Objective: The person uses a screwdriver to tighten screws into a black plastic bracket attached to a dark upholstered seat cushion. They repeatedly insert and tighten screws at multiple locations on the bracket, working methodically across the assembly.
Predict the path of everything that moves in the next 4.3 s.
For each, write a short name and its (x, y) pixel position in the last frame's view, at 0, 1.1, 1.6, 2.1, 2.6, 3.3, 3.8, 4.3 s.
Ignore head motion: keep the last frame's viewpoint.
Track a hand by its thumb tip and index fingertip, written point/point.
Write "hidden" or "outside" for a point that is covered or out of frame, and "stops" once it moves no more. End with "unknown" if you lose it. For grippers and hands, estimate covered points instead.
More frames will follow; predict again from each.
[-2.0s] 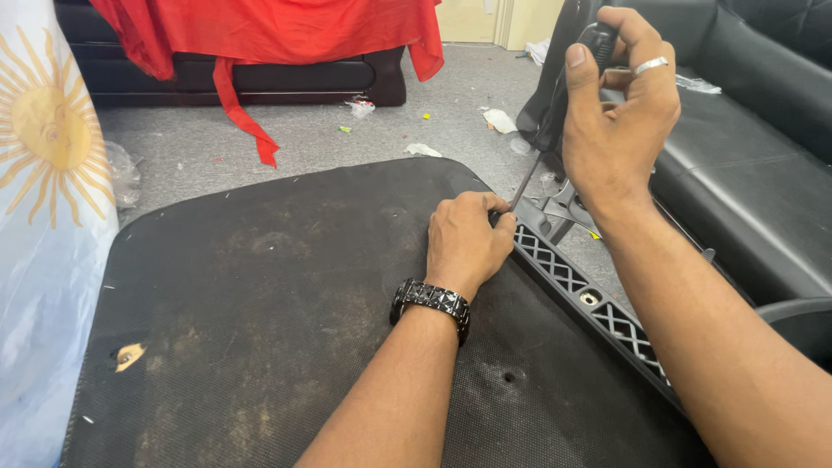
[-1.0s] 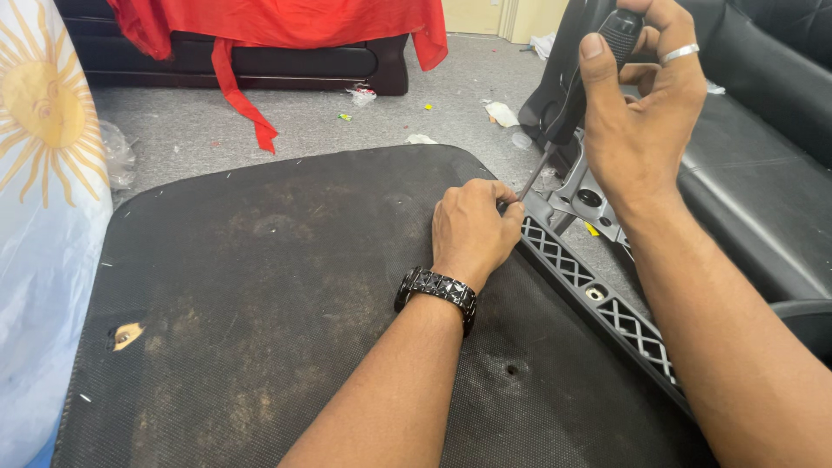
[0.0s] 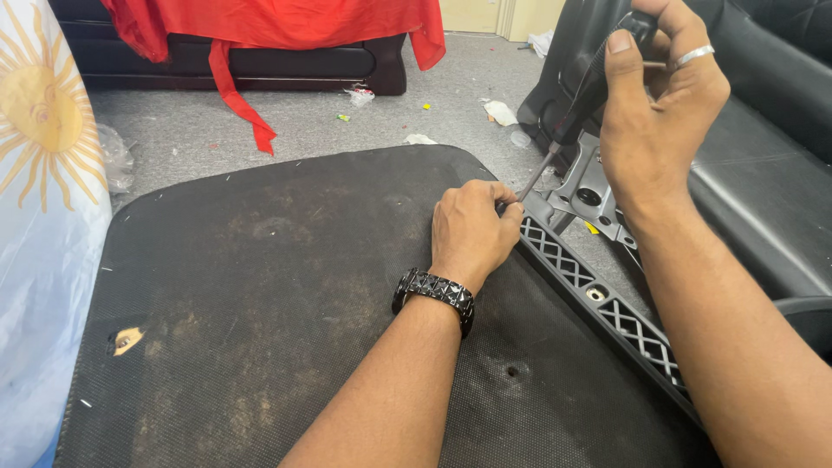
left hand: (517, 205)/(517, 200) (519, 206)/(518, 199) (519, 206)/(518, 200) (518, 207)/(516, 205) (518, 208)/(515, 194) (499, 209)/(511, 195) stops
right hand: (616, 29)/outside (599, 47)/(629, 17) (636, 36)/(646, 12) (642, 41)/(650, 17) (616, 46)/(646, 16) (634, 58)/(644, 17) (612, 38)/(631, 13) (625, 61)/(643, 13)

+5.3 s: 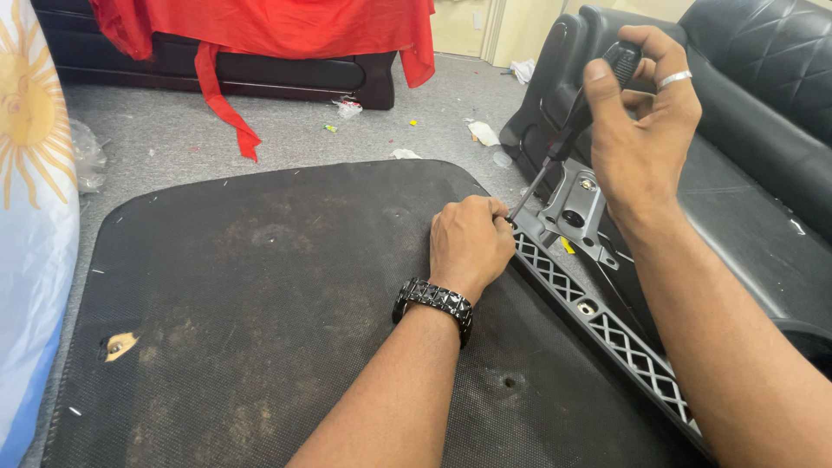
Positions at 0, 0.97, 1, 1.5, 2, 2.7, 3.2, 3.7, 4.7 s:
left hand: (502, 218)/(507, 212) (503, 219)/(507, 210) (503, 220)/(507, 210) (506, 226)/(505, 213) (504, 226)/(499, 210) (503, 227)/(498, 210) (502, 226)/(497, 211) (521, 236)/(499, 213) (514, 232)/(497, 213)
right hand: (596, 72)/(621, 37) (606, 61)/(612, 31) (612, 58)/(615, 27) (619, 63)/(630, 32) (620, 64)/(616, 38) (611, 70)/(618, 36) (580, 61)/(601, 38) (585, 61)/(608, 25) (583, 59)/(598, 36)

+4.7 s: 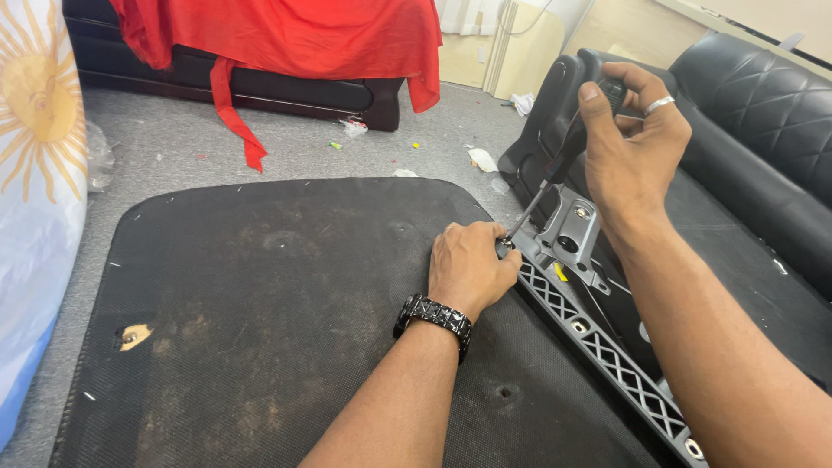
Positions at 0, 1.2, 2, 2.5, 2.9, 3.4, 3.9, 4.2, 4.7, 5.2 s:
right hand: (588, 96)/(602, 77) (570, 101)/(584, 73) (568, 103)/(597, 74) (600, 104)/(608, 75) (599, 108)/(607, 75) (600, 92)/(601, 73) (574, 95)/(598, 75) (598, 96)/(596, 73) (588, 79)/(587, 56) (602, 94)/(598, 71)

